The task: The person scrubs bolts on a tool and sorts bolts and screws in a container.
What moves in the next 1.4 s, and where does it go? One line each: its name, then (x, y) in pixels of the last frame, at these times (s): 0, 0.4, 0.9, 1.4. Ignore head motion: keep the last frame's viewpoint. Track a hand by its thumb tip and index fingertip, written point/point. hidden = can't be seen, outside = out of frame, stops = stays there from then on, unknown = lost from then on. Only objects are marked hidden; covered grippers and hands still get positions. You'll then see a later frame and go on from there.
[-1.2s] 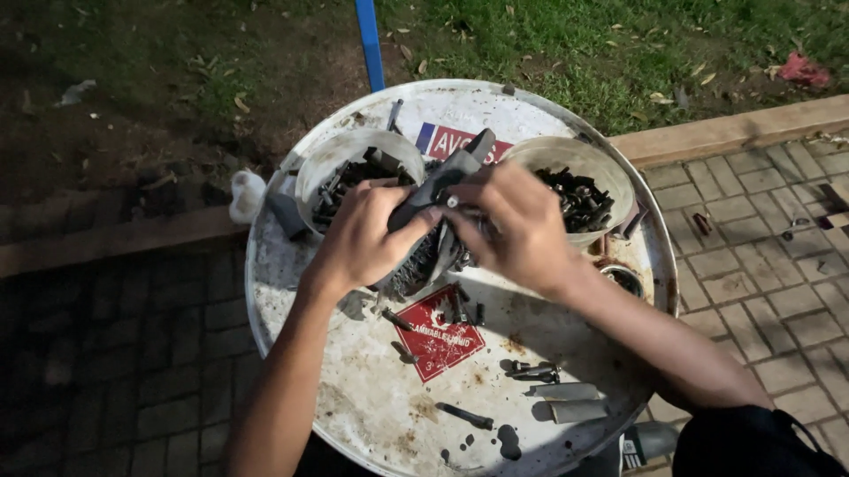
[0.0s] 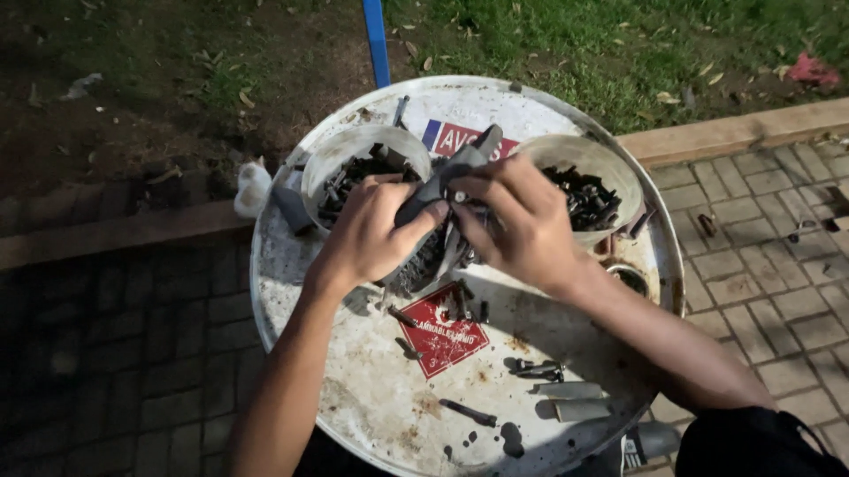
dark metal bolt: (459, 196) (474, 178) (462, 194) (490, 163)
right hand: (457, 204)/(458, 191) (474, 182)/(483, 171) (456, 201)/(462, 189) (487, 170)/(490, 159)

